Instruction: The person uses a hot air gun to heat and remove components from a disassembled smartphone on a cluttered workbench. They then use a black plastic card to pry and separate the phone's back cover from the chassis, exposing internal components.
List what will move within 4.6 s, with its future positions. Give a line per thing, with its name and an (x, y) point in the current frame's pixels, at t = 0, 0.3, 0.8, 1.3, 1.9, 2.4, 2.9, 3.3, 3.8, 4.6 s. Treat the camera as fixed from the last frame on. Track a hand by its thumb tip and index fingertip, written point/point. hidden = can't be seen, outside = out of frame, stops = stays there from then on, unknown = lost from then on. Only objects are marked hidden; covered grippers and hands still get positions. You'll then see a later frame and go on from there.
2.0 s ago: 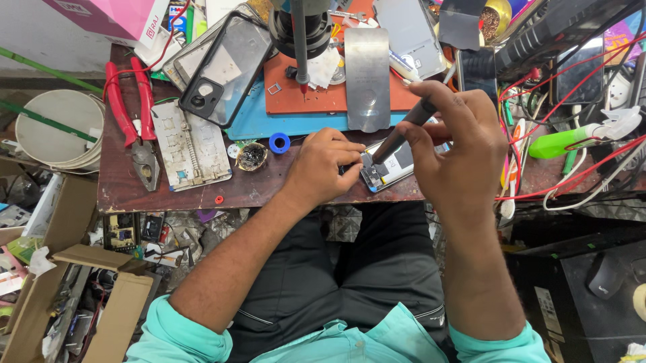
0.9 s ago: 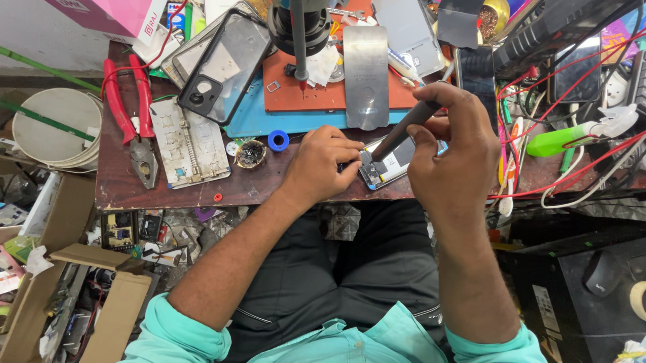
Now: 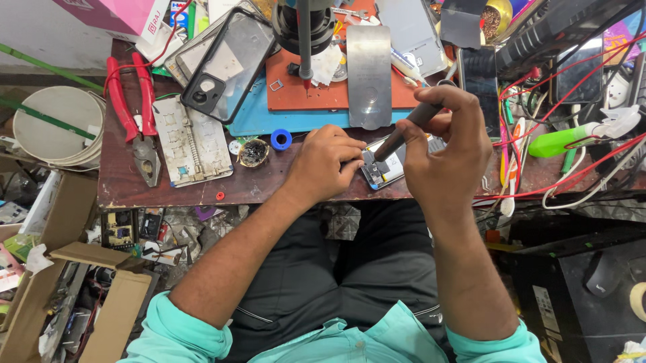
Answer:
grey pen-shaped screwdriver: (411, 124) (411, 131) (421, 137) (428, 135) (418, 136) (416, 134) (416, 134) (415, 133) (417, 134) (405, 141)
left hand: (360, 165)/(360, 160) (366, 160)/(364, 154) (368, 169)/(360, 162) (364, 167)/(359, 160) (303, 97)/(301, 97) (303, 93)/(302, 79) (352, 159)/(351, 163) (307, 98)/(304, 98) (302, 91)/(301, 88) (368, 175)/(365, 163)
right hand: (403, 122)/(427, 97) (401, 130)/(425, 116) (411, 138)/(446, 125) (430, 134)/(486, 122) (415, 130)/(454, 103) (411, 132)/(450, 103) (410, 132)/(446, 105) (407, 133)/(442, 105) (408, 133)/(445, 106) (390, 145)/(440, 106)

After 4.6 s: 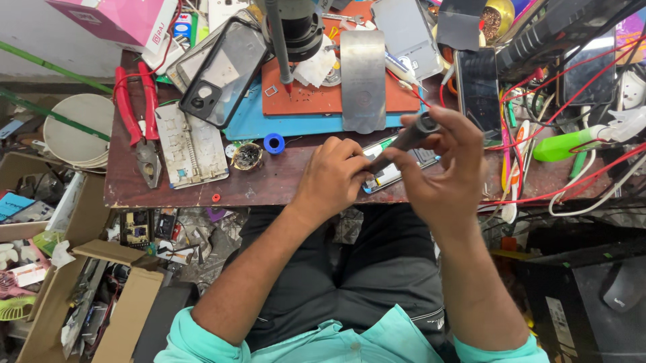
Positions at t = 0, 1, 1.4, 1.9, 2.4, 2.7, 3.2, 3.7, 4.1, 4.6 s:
grey pen-shaped screwdriver: (401, 144) (405, 144) (406, 144) (406, 143) (406, 142) (406, 142) (406, 145) (414, 146) (457, 133) (420, 144)
left hand: (370, 178)/(367, 166) (378, 202)/(371, 158) (378, 203)/(370, 156) (376, 204)/(371, 154) (374, 204)/(370, 155) (374, 203)/(370, 155) (375, 203)/(370, 158) (372, 179)/(366, 162) (341, 142)/(336, 143) (305, 101)/(306, 104)
right hand: (386, 149)/(434, 110) (398, 146)/(425, 112) (400, 145)/(429, 114) (401, 144)/(429, 112) (401, 144)/(429, 112) (401, 145)/(432, 111) (402, 147)/(432, 115) (412, 147)/(460, 116) (451, 134)/(526, 113) (415, 142)/(460, 107)

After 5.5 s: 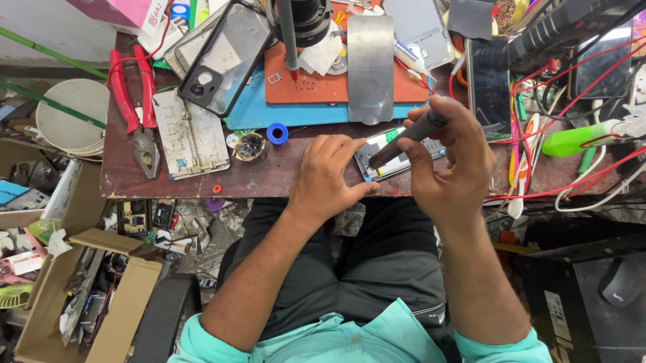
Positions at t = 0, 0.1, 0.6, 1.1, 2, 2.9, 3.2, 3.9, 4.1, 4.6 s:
grey pen-shaped screwdriver: (406, 139) (406, 139) (406, 141) (403, 144) (418, 140) (408, 143) (395, 147) (400, 145) (402, 144) (425, 137)
left hand: (372, 190)/(362, 142) (372, 189)/(362, 140) (369, 185)/(350, 130) (369, 189)/(358, 143) (359, 166)/(354, 159) (363, 165)/(364, 159) (359, 165)/(361, 157) (362, 171)/(350, 164) (362, 177)/(353, 167) (362, 168)/(356, 160)
right hand: (402, 137)/(436, 103) (403, 138)/(433, 103) (404, 142)/(435, 104) (400, 147)/(433, 111) (415, 141)/(465, 111) (406, 142)/(443, 110) (394, 151)/(417, 118) (398, 146)/(429, 112) (398, 147)/(432, 109) (424, 137)/(485, 106)

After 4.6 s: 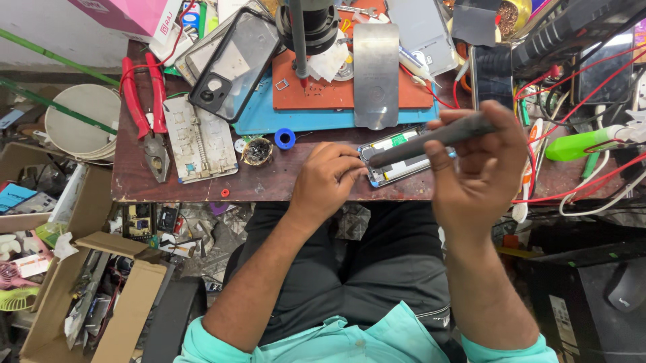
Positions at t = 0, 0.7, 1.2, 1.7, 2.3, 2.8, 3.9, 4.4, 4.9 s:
grey pen-shaped screwdriver: (429, 142) (422, 144) (424, 144) (422, 146) (418, 162) (417, 166) (417, 170) (417, 160) (419, 159)
left hand: (366, 172)/(360, 164) (312, 100)/(312, 101) (376, 170)/(378, 159) (375, 172)/(377, 165) (378, 177)/(377, 167) stops
right hand: (428, 142)/(489, 112) (417, 144)/(452, 106) (419, 142)/(456, 104) (417, 145)/(452, 106) (419, 171)/(433, 135) (423, 173)/(428, 142) (424, 176)/(421, 145) (404, 161)/(430, 121) (413, 161)/(436, 120)

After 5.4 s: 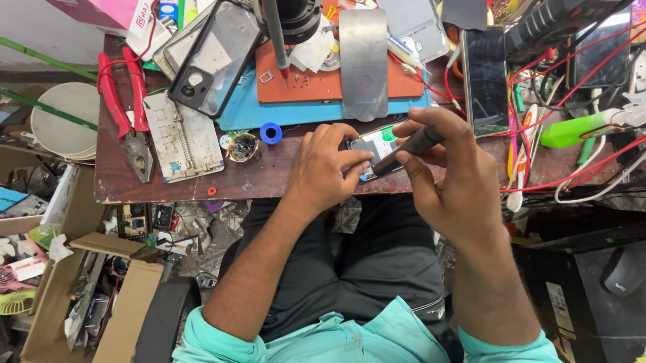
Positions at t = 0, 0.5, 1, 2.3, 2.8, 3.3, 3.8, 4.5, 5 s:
grey pen-shaped screwdriver: (407, 150) (412, 147) (435, 137) (394, 155) (395, 152) (396, 153) (396, 153) (399, 149) (430, 135)
right hand: (401, 151)/(419, 107) (405, 146)/(431, 101) (426, 136)/(482, 93) (391, 161)/(404, 122) (390, 156)/(407, 112) (391, 154)/(408, 112) (391, 155)/(406, 114) (392, 149)/(416, 103) (422, 137)/(483, 91)

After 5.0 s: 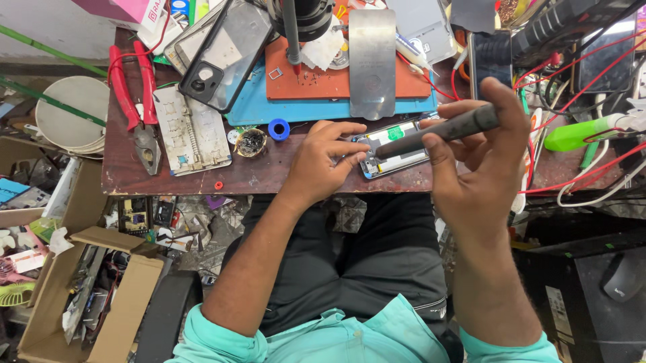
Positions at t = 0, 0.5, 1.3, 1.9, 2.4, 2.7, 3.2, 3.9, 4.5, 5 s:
grey pen-shaped screwdriver: (435, 135) (487, 120) (559, 108) (567, 110) (548, 110) (528, 111) (502, 113) (516, 113) (503, 112) (502, 101)
opened blue smartphone: (400, 146) (400, 146) (400, 146) (400, 141) (366, 151) (365, 153) (366, 154) (368, 153) (367, 151) (379, 158)
left hand: (363, 158)/(368, 147) (354, 137)/(349, 134) (295, 85)/(296, 89) (395, 170)/(389, 130) (348, 183)/(345, 148) (348, 185)/(345, 148) (351, 187)/(350, 145) (354, 188)/(358, 152) (356, 187)/(358, 147) (353, 177)/(364, 167)
right hand: (426, 137)/(489, 92) (482, 125)/(583, 96) (544, 112)/outside (548, 114)/outside (532, 117)/outside (512, 122)/(621, 89) (491, 126)/(574, 76) (501, 126)/(592, 79) (501, 122)/(584, 71) (502, 104)/(577, 65)

